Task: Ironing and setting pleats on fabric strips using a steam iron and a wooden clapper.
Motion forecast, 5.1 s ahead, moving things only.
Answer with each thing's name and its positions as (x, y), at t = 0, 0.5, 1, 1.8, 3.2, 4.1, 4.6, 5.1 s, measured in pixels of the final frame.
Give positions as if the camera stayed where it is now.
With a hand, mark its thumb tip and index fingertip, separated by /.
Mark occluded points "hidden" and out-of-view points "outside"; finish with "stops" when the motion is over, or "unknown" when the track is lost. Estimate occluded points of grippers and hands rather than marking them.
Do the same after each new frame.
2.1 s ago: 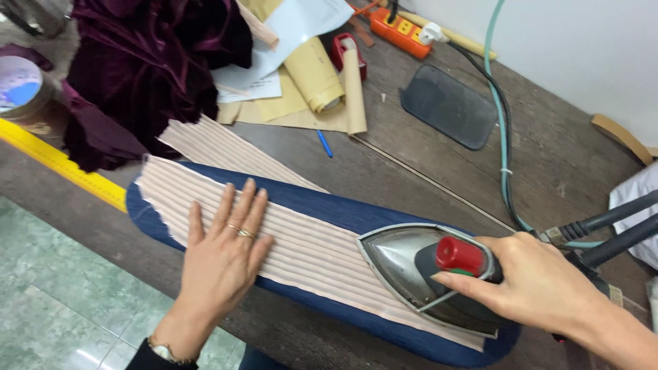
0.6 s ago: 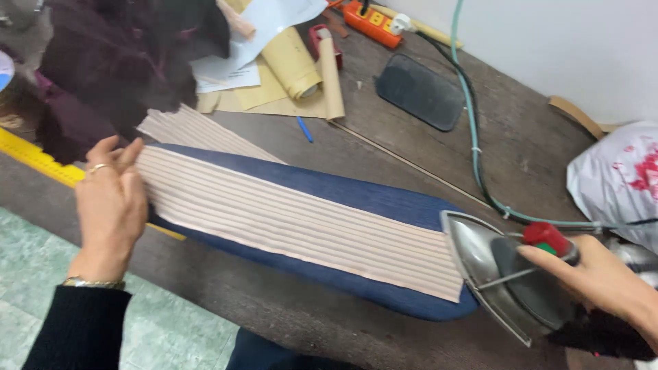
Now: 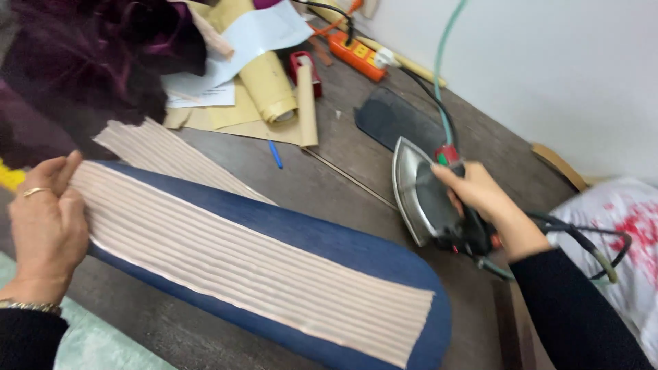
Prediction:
steam iron with red knob: (440, 200) (399, 147) (397, 139) (397, 139) (453, 348) (209, 293) (249, 323) outside
pale pink pleated fabric strip: (252, 262) (243, 272) (238, 251) (269, 238) (257, 237) stops
left hand: (68, 195)/(62, 162) (69, 203)/(62, 166) (87, 160)/(77, 139) (112, 164)/(95, 149) (197, 291)/(206, 255) (90, 256)/(104, 234) (91, 217)/(109, 216) (121, 218)/(123, 215)
right hand: (433, 165)/(453, 199) (389, 118)/(411, 120) (427, 282)/(432, 272) (455, 175)/(466, 162) (453, 335)/(476, 362) (159, 284)/(231, 297) (227, 303)/(294, 318) outside

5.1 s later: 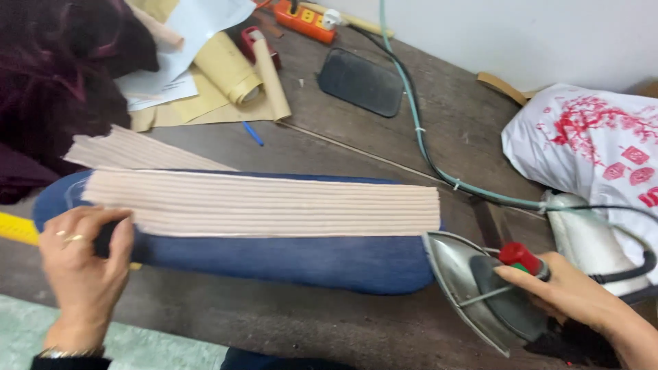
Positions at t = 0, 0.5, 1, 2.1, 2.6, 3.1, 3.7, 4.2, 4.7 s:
steam iron with red knob: (499, 296) (498, 184) (369, 108) stops
dark wooden clapper: (492, 226) (492, 226) hidden (494, 226) (481, 218) (449, 200) (236, 228) (367, 183) (476, 219)
left hand: (126, 219)/(127, 215) (190, 244)/(188, 219) (123, 273)/(115, 246) (173, 255)/(179, 235) (167, 259)/(170, 240) (162, 257)/(165, 240) (102, 236)/(110, 224) (144, 222)/(151, 214) (152, 230)/(155, 220)
right hand: (494, 269)/(542, 293) (490, 151)/(536, 191) (354, 80)/(369, 89) (492, 252)/(516, 237) unknown

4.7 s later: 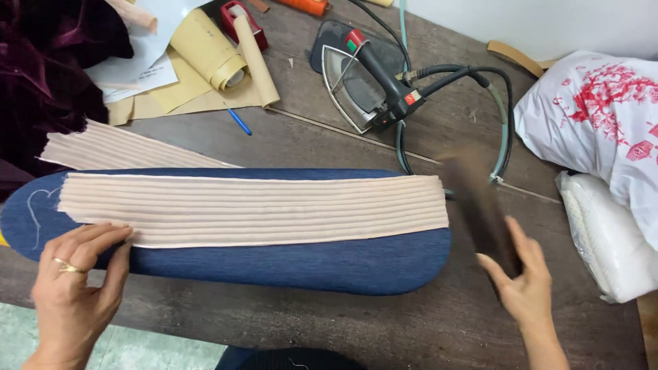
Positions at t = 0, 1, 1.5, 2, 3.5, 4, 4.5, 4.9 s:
pale pink pleated fabric strip: (257, 211) (262, 212) (291, 238) (260, 231) (274, 213) (252, 211) (262, 219) (270, 216)
dark wooden clapper: (481, 218) (501, 251) stops
left hand: (126, 242)/(127, 232) (140, 246)/(149, 234) (125, 198)/(128, 207) (171, 199)/(178, 171) (158, 219)/(151, 171) unknown
right hand: (481, 259)/(506, 221) (430, 228)/(424, 220) (450, 233)/(445, 236) (429, 216)/(433, 185) (453, 206)/(456, 204) (431, 223)/(447, 193) (409, 101)/(417, 84) (349, 55)/(363, 72)

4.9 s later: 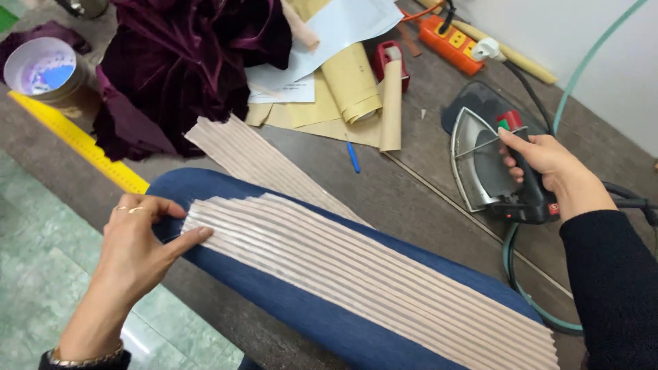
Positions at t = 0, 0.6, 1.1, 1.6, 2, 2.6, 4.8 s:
steam iron with red knob: (499, 170) (469, 217) (232, 253) (199, 264) (98, 243) (328, 201) hidden
pale pink pleated fabric strip: (365, 275) (369, 262) stops
dark wooden clapper: outside outside outside outside outside outside (249, 223)
left hand: (206, 233)/(182, 219) (126, 219)/(123, 216) outside outside/(485, 312) outside/(480, 319) outside (204, 250)/(213, 199)
right hand: (496, 130)/(504, 151) (486, 167)/(520, 220) (202, 274)/(272, 256) (156, 285)/(225, 262) outside/(93, 206) (266, 128)/(386, 183) unknown

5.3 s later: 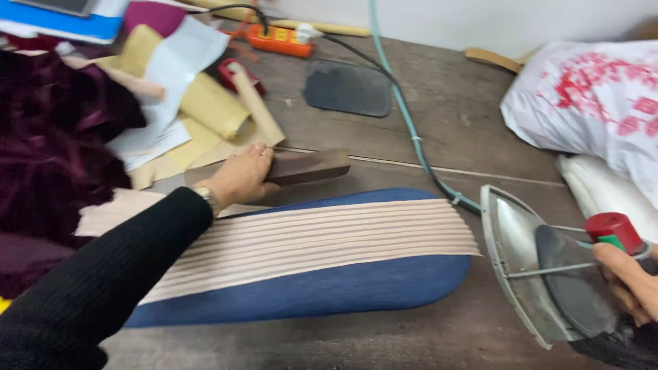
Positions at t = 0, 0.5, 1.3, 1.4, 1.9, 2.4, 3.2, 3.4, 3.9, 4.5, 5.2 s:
steam iron with red knob: (560, 272) (566, 291) (539, 254) (536, 252) (458, 241) (331, 251) (483, 267) (530, 261) (460, 113) (348, 88) (346, 86)
pale pink pleated fabric strip: (303, 238) (303, 238) (282, 241) (276, 243) (248, 251) (227, 257) stops
dark wooden clapper: (283, 170) (331, 175) (318, 177) (318, 177) (318, 177) (318, 177) (318, 177) (318, 177) (318, 177) (318, 177) (324, 147)
left hand: (277, 190)/(269, 160) (315, 193)/(312, 171) (132, 290)/(103, 300) unknown
right hand: (596, 242)/(626, 291) (586, 263)/(626, 298) (562, 225)/(599, 268) (560, 222)/(596, 256) (470, 234)/(464, 226) (307, 304)/(352, 255) (504, 275)/(508, 266) (545, 252)/(555, 260) (449, 76)/(484, 98) (334, 64)/(353, 53) (360, 165)/(353, 135)

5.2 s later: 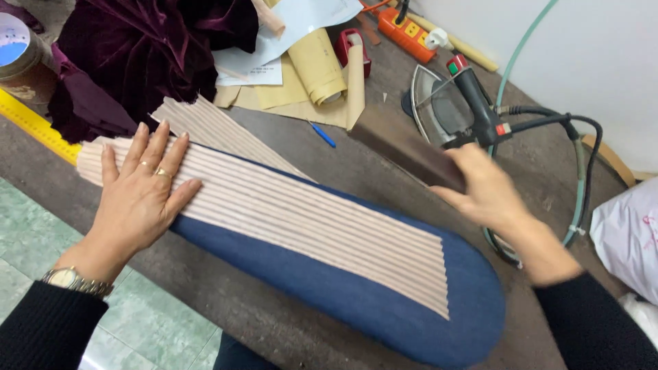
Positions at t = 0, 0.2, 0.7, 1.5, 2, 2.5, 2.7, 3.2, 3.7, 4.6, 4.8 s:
dark wooden clapper: (413, 154) (408, 201) (389, 280) (413, 229) (400, 172) (393, 187) (400, 188) stops
left hand: (198, 187)/(185, 136) (197, 183)/(185, 135) (196, 181)/(185, 134) (196, 185)/(185, 134) (197, 190)/(185, 135) (204, 186)/(190, 135) (258, 189)/(243, 141) (353, 238)/(355, 188) stops
right hand: (434, 190)/(443, 157) (440, 261)/(454, 192) (416, 314)/(421, 264) (429, 267)/(431, 218) (408, 197)/(415, 167) (406, 188)/(407, 163) (471, 142)/(501, 111) (467, 144)/(495, 117) (464, 142)/(491, 118) (473, 186)/(469, 179) (483, 223)/(478, 206)

